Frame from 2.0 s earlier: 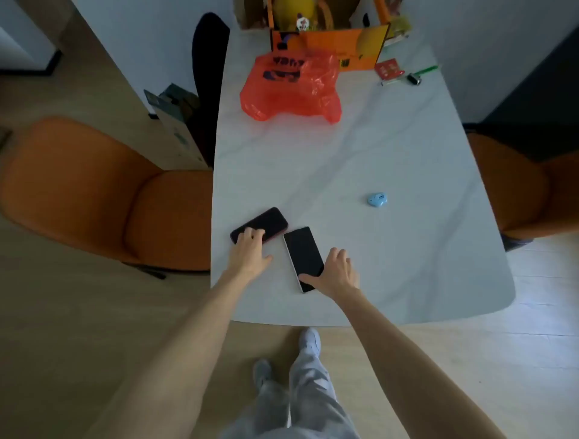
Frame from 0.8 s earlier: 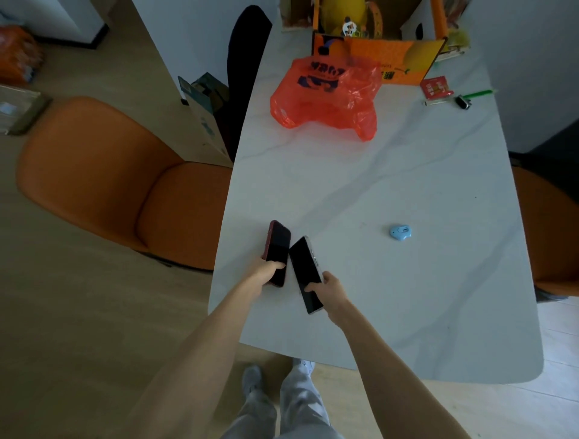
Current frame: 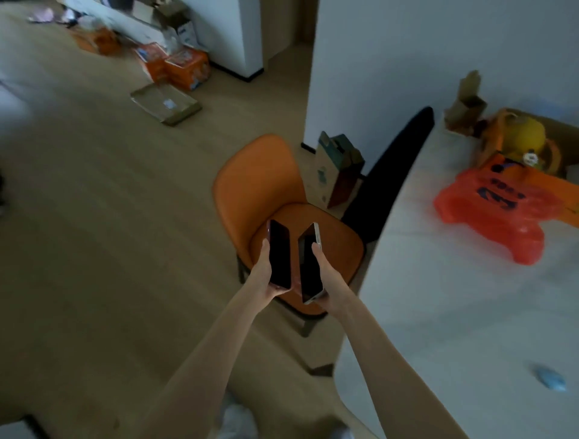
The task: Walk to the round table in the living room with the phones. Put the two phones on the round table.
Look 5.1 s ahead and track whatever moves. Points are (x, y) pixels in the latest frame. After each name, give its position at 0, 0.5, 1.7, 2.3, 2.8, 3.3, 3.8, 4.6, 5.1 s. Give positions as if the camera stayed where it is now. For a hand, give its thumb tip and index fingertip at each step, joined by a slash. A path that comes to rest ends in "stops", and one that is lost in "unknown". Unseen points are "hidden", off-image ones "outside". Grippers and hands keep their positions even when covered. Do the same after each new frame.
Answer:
black phone in red case: (280, 254) (94, 194) outside outside outside outside outside outside outside
black phone with silver edge: (310, 262) (139, 190) outside outside outside outside outside outside outside
left hand: (266, 238)/(286, 251) (87, 182)/(108, 199) outside outside outside outside outside outside outside
right hand: (310, 243)/(301, 253) (121, 179)/(131, 197) outside outside outside outside outside outside outside

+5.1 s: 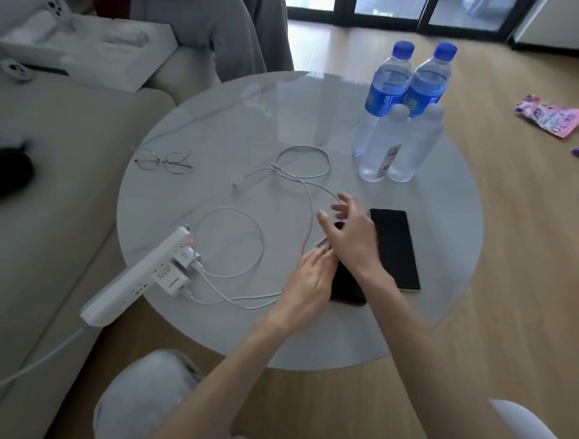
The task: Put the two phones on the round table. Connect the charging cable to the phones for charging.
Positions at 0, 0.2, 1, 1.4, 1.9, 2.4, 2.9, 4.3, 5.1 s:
black phone in red case: (345, 272) (345, 272) (345, 272) (345, 272) (345, 272) (345, 272) (345, 272) (354, 274) (356, 279)
white charging cable: (267, 303) (263, 301) (286, 278) (288, 297) (289, 298) (251, 301) (265, 300) (313, 314) (321, 323)
white charging cable: (331, 192) (331, 192) (331, 192) (331, 192) (331, 192) (331, 192) (331, 192) (331, 192) (349, 214)
left hand: (334, 255)/(343, 248) (326, 252)/(338, 244) (298, 203)/(314, 205) (339, 313)/(352, 333) (355, 329)/(358, 345) (348, 241)/(347, 225) (374, 248)/(347, 226) (366, 235)/(347, 219) (333, 194)/(338, 195)
right hand: (319, 215)/(336, 200) (291, 194)/(300, 189) (325, 273)/(321, 267) (339, 255)/(333, 256) (340, 279)/(336, 287) (342, 326)/(345, 328) (345, 313)/(343, 324) (353, 314)/(355, 318) (361, 278)/(366, 287)

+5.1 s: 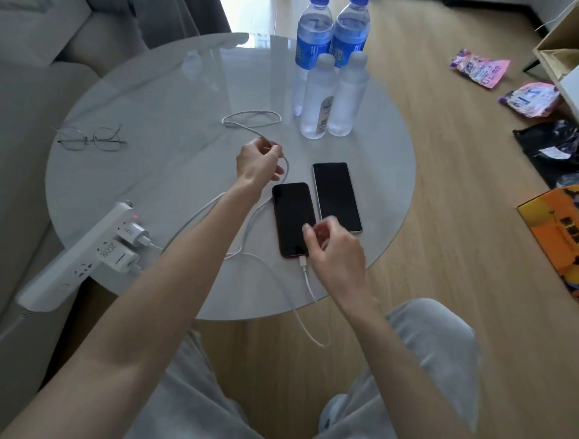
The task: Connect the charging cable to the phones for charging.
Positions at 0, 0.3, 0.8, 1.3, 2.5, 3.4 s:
white charging cable: (286, 165) (301, 145) (314, 180) (291, 209) (301, 264) (299, 264)
left hand: (274, 151)/(279, 153) (303, 194)/(305, 197) (284, 189)/(302, 178) (303, 143)/(308, 179) (328, 171)/(329, 157) (330, 166)/(328, 165)
right hand: (304, 224)/(312, 233) (312, 149)/(304, 179) (314, 145)/(297, 157) (294, 222)/(286, 208) (352, 242)/(350, 249) (345, 238)/(347, 245)

